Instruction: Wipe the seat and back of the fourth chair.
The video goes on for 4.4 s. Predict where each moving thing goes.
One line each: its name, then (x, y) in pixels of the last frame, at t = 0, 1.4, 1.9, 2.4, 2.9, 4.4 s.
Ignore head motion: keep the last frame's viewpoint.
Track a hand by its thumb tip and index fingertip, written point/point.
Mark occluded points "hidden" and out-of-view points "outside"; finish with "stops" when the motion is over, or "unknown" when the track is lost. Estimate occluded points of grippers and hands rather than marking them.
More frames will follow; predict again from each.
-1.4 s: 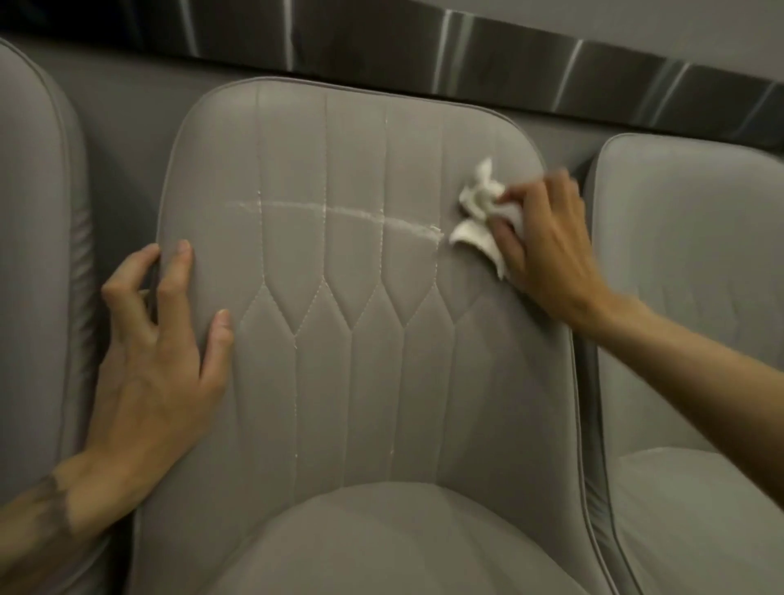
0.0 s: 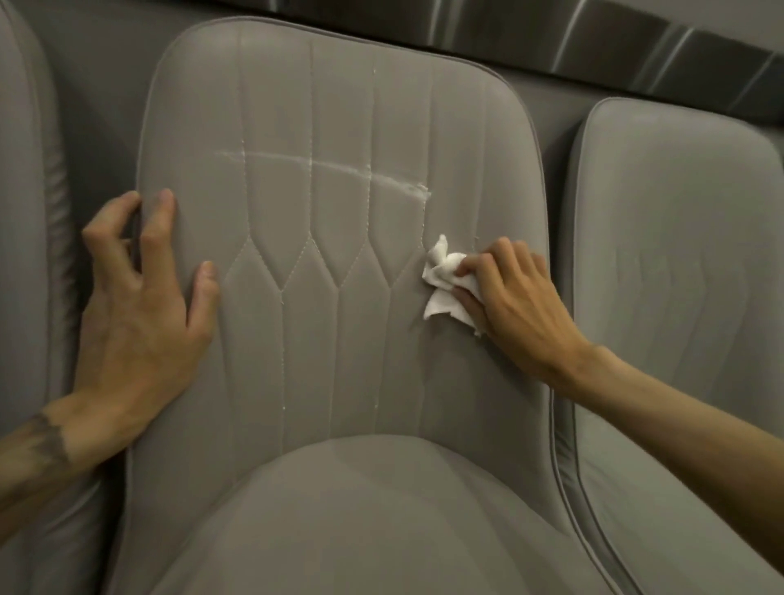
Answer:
crumpled white cloth: (450, 282) (411, 120) (375, 163) (372, 201) (366, 244) (384, 209)
right hand: (458, 286)/(469, 266) (417, 137)/(437, 128) (376, 180)/(396, 168) (379, 210)/(395, 194) (371, 252)/(383, 233) (393, 219)/(406, 209)

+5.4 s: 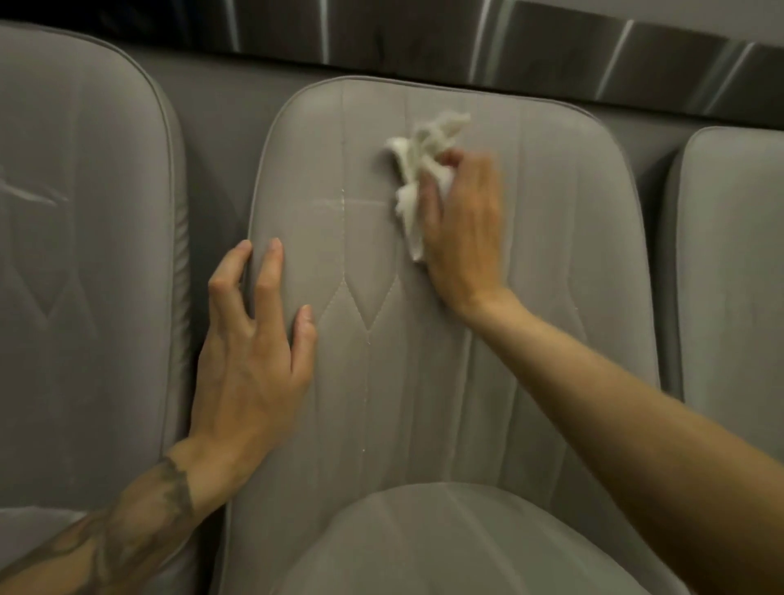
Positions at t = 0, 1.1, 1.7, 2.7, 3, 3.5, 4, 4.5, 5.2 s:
crumpled white cloth: (423, 169) (377, 171) (393, 169) (385, 379) (377, 365) (375, 173) (331, 75) (273, 130) (241, 287)
left hand: (301, 310)/(268, 246) (302, 308)/(269, 245) (303, 310)/(270, 246) (299, 305)/(265, 241) (299, 304)/(267, 242) (300, 305)/(268, 243) (201, 267)/(179, 198) (193, 289)/(161, 206) (172, 366)/(141, 293)
right hand: (429, 174)/(446, 169) (383, 181)/(399, 160) (401, 177)/(421, 166) (388, 388)/(396, 365) (383, 368)/(395, 346) (382, 173)/(399, 161) (337, 60)/(360, 56) (276, 126)/(298, 121) (235, 318)/(252, 292)

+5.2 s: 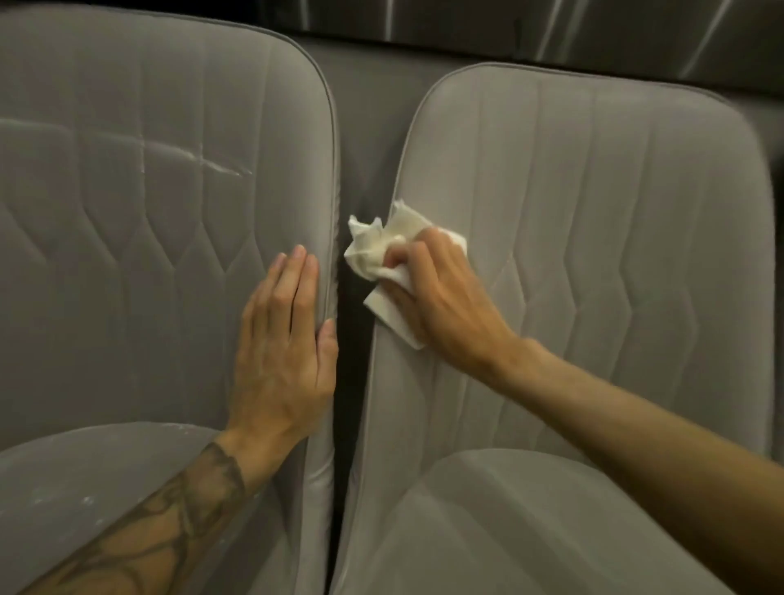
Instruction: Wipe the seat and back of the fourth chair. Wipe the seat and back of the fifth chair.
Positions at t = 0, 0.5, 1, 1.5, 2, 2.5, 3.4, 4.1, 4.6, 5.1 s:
crumpled white cloth: (386, 258) (382, 237) (379, 229) (384, 292) (344, 508) outside (198, 559) (176, 481) (64, 505) (114, 506)
left hand: (324, 321)/(305, 258) (325, 322)/(306, 260) (324, 323)/(305, 260) (325, 322)/(307, 260) (319, 378)/(308, 315) outside/(240, 571) outside outside outside outside
right hand: (381, 283)/(392, 263) (388, 251)/(398, 232) (381, 246)/(396, 224) (379, 316)/(391, 289) (354, 546)/(357, 526) outside (187, 571)/(242, 547) (172, 497)/(208, 480) (70, 524)/(103, 507) (115, 521)/(142, 505)

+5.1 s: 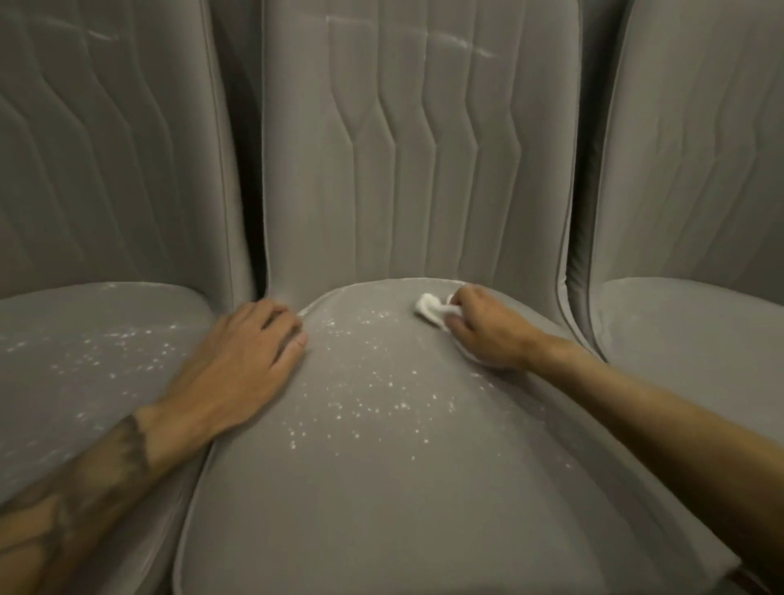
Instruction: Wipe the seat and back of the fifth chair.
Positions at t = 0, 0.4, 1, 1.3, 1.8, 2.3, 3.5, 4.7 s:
crumpled white cloth: (436, 312) (420, 315) (460, 294) (420, 319) (483, 307) (496, 313) (547, 365) (539, 399)
left hand: (301, 336)/(298, 335) (286, 337)/(288, 336) (287, 338)/(288, 337) (286, 338)/(288, 336) (284, 336)/(287, 337) (285, 337)/(286, 337) (286, 336)/(287, 338) (271, 370)/(271, 364)
right hand: (447, 316)/(452, 310) (434, 319)/(440, 316) (468, 296)/(477, 292) (434, 321)/(437, 316) (490, 310)/(495, 306) (503, 318)/(510, 314) (552, 367)/(562, 370) (548, 406)/(558, 407)

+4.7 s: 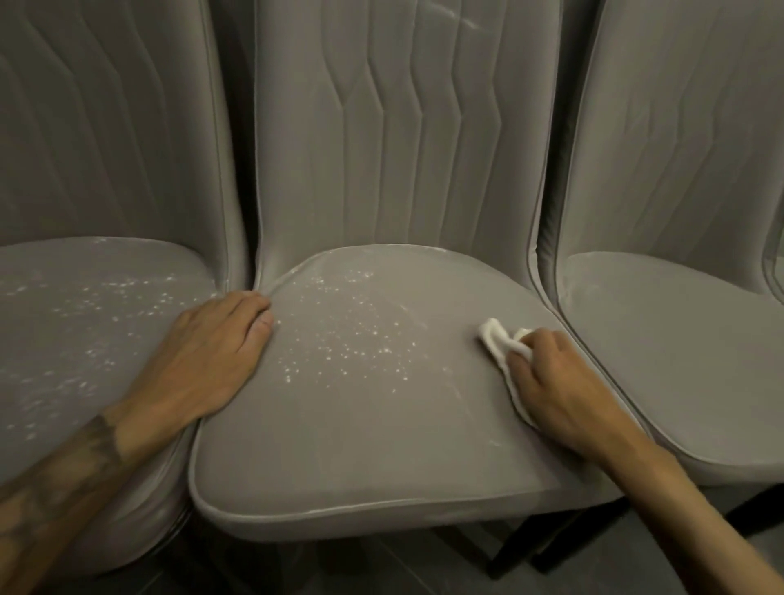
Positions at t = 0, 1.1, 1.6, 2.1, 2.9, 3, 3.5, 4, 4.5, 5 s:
crumpled white cloth: (505, 347) (395, 379) (435, 309) (423, 273) (414, 260) (381, 264) (331, 277) (301, 281) (307, 262) (300, 265)
left hand: (268, 316)/(267, 315) (269, 316)/(270, 314) (269, 317)/(269, 315) (265, 315)/(269, 312) (265, 316)/(273, 307) (265, 318)/(270, 309) (264, 317)/(270, 309) (263, 317)/(271, 306) (250, 311)/(250, 320) (229, 333)/(240, 331)
right hand: (512, 353)/(521, 354) (407, 397)/(412, 395) (449, 311)/(458, 310) (430, 277)/(439, 281) (419, 258)/(431, 260) (390, 266)/(400, 268) (348, 281)/(356, 279) (315, 278)/(323, 278) (317, 256)/(327, 254) (312, 264)/(318, 258)

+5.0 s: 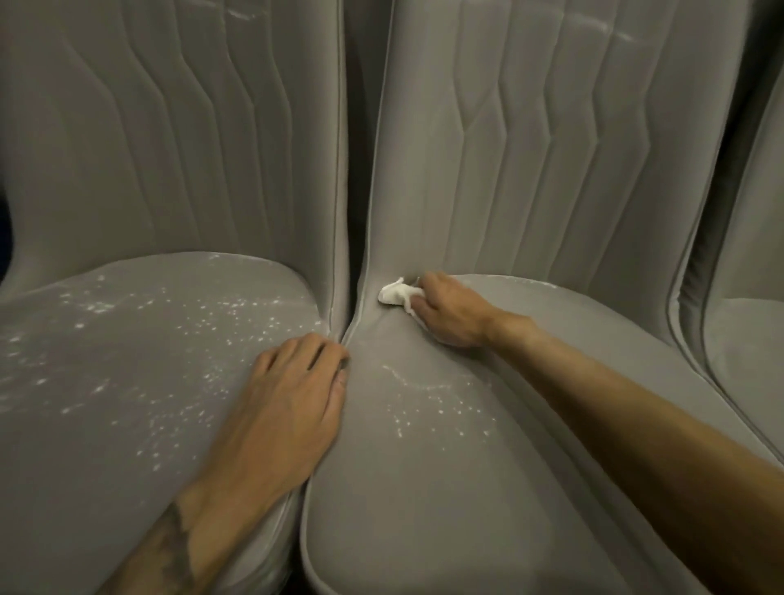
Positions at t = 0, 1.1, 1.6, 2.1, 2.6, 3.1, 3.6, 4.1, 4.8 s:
crumpled white cloth: (399, 294) (422, 370) (444, 361) (438, 369) (367, 324) (334, 356) (320, 464) (308, 583) (297, 553)
left hand: (339, 372)/(345, 368) (329, 374)/(337, 373) (330, 378)/(335, 374) (331, 374)/(338, 373) (323, 367)/(335, 366) (298, 377)/(318, 343) (306, 382)/(318, 361) (316, 370)/(317, 377) (316, 369)/(318, 377)
right hand: (413, 295)/(417, 288) (441, 368)/(451, 369) (466, 365)/(471, 362) (451, 373)/(454, 361) (383, 331)/(393, 327) (349, 355)/(361, 355) (326, 476)/(345, 467) outside/(345, 575) (313, 554)/(336, 546)

